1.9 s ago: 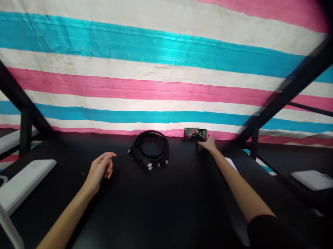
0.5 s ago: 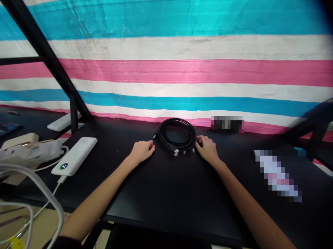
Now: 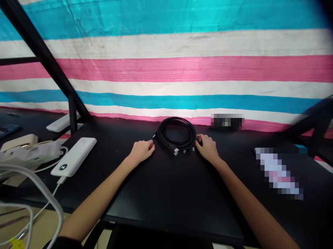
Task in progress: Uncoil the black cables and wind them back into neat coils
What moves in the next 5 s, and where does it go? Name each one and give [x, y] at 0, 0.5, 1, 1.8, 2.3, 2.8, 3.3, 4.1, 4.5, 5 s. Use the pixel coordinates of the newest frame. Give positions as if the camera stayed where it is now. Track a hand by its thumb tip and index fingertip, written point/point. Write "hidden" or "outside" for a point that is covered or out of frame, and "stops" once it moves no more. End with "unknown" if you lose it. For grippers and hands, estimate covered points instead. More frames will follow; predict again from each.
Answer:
black HDMI cable: [176, 133] [176, 133] [175, 133] [162, 134] [162, 134] [143, 132] [124, 130] [121, 126] [122, 129] [113, 115]
bunch of coiled black cables: [176, 136] [176, 136] [175, 136] [161, 137] [161, 137] [143, 134] [123, 132] stops
left hand: [153, 146]/[150, 149] [153, 142]/[151, 145] [167, 155]/[169, 144] [162, 149]/[160, 149] [165, 154]/[168, 144] [151, 144]/[150, 141] [137, 140]/[137, 131] [133, 131]/[134, 131] [136, 136]/[135, 134] [124, 125]/[124, 122]
right hand: [196, 141]/[196, 139] [198, 137]/[196, 136] [187, 141]/[189, 137] [184, 144]/[181, 139] [184, 145]/[181, 141] [185, 145]/[181, 141] stops

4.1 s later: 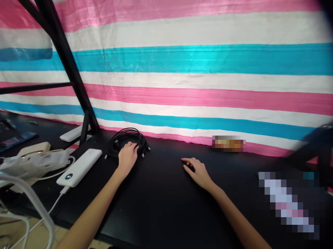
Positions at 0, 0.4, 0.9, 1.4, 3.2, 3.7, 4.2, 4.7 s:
black HDMI cable: [126, 140] [127, 143] [121, 130] [109, 118] [185, 101] [184, 116] [183, 127] [158, 130]
left hand: [137, 146]/[137, 146] [139, 150]/[138, 148] [130, 139]/[130, 136] [116, 131]/[122, 125] [75, 94]/[72, 100] [79, 104]/[87, 104] [107, 85]/[116, 97] [151, 100]/[150, 113]

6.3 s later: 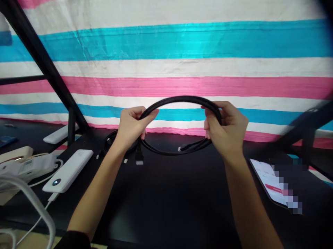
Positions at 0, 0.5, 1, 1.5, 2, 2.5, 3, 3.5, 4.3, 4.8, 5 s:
black HDMI cable: [180, 126] [173, 124] [177, 144] [184, 128] [171, 118] [175, 118] [171, 141] [168, 145] [170, 142] [188, 117] [183, 116]
left hand: [159, 111]/[146, 126] [153, 107]/[143, 120] [170, 127]/[167, 134] [169, 122]/[157, 134] [149, 117]/[141, 130] [152, 110]/[146, 122] [166, 117]/[166, 121] [171, 121]/[173, 120] [174, 119]/[170, 128] [163, 112]/[161, 130] [160, 116]/[156, 133]
right hand: [205, 108]/[202, 107] [191, 115]/[192, 110] [179, 124]/[179, 121] [195, 112]/[197, 112] [181, 122]/[192, 140] [188, 116]/[200, 128] [177, 122]/[182, 127] [175, 125]/[170, 114] [179, 122]/[174, 124] [228, 99]/[216, 106] [223, 102]/[210, 108]

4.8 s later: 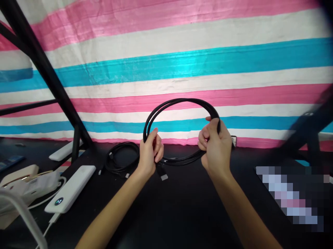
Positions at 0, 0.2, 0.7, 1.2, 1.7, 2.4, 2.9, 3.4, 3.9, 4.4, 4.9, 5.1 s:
black HDMI cable: [181, 131] [177, 130] [171, 131] [176, 137] [178, 145] [174, 151] [175, 156] [171, 156] [171, 156] [174, 154] [168, 138] [169, 138]
left hand: [158, 127]/[158, 144] [156, 130]/[153, 147] [151, 124]/[148, 140] [161, 126]/[154, 139] [150, 119]/[162, 136] [158, 126]/[159, 142] [163, 128]/[160, 149] [163, 129]/[163, 147] [162, 129]/[160, 147] [168, 132]/[149, 148] [144, 116]/[133, 138] [144, 116]/[134, 139]
right hand: [213, 115]/[205, 120] [208, 118]/[200, 122] [190, 122]/[190, 118] [197, 120]/[193, 112] [194, 122]/[188, 116] [187, 126]/[179, 122] [181, 131]/[173, 128] [179, 133]/[172, 130] [175, 137]/[173, 128] [176, 135]/[175, 131] [187, 122]/[186, 138] [188, 123]/[187, 139]

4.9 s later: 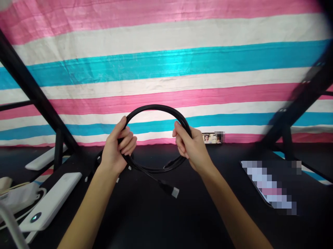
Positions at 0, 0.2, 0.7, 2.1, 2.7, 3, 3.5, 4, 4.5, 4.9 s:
black HDMI cable: [155, 138] [156, 139] [152, 140] [162, 123] [161, 131] [160, 137] [161, 153] [165, 158] [155, 155] [158, 141]
left hand: [129, 117]/[118, 141] [129, 117]/[119, 141] [129, 118]/[117, 140] [148, 127]/[146, 129] [144, 128]/[133, 144] [149, 132]/[136, 146] [158, 140]/[140, 152] [155, 132]/[145, 149] [152, 137]/[135, 148] [140, 122]/[127, 140]
right hand: [174, 122]/[173, 137] [174, 122]/[174, 139] [169, 129]/[170, 139] [204, 125]/[189, 133] [181, 123]/[189, 109] [176, 126]/[179, 107] [169, 131]/[162, 130] [168, 132]/[162, 132] [159, 135]/[156, 135] [185, 118]/[175, 113]

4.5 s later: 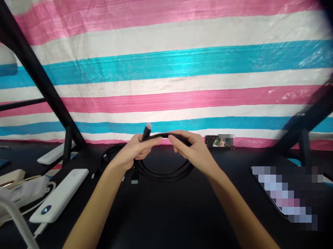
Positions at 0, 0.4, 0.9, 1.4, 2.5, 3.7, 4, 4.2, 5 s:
black HDMI cable: [164, 156] [167, 142] [170, 145] [169, 153] [171, 141] [169, 161] [170, 162] [171, 161] [174, 160]
left hand: [161, 138]/[144, 148] [150, 122]/[136, 140] [152, 124]/[139, 141] [143, 118]/[145, 143] [153, 126]/[145, 140] [171, 138]/[160, 156] [169, 137]/[160, 157] [168, 138]/[164, 155] [165, 160]/[160, 162]
right hand: [169, 136]/[166, 136] [197, 119]/[186, 114] [190, 120]/[183, 115] [184, 125]/[177, 121] [192, 123]/[197, 135] [170, 136]/[166, 130] [169, 139]/[165, 144] [168, 141]/[165, 142] [184, 152]/[184, 151]

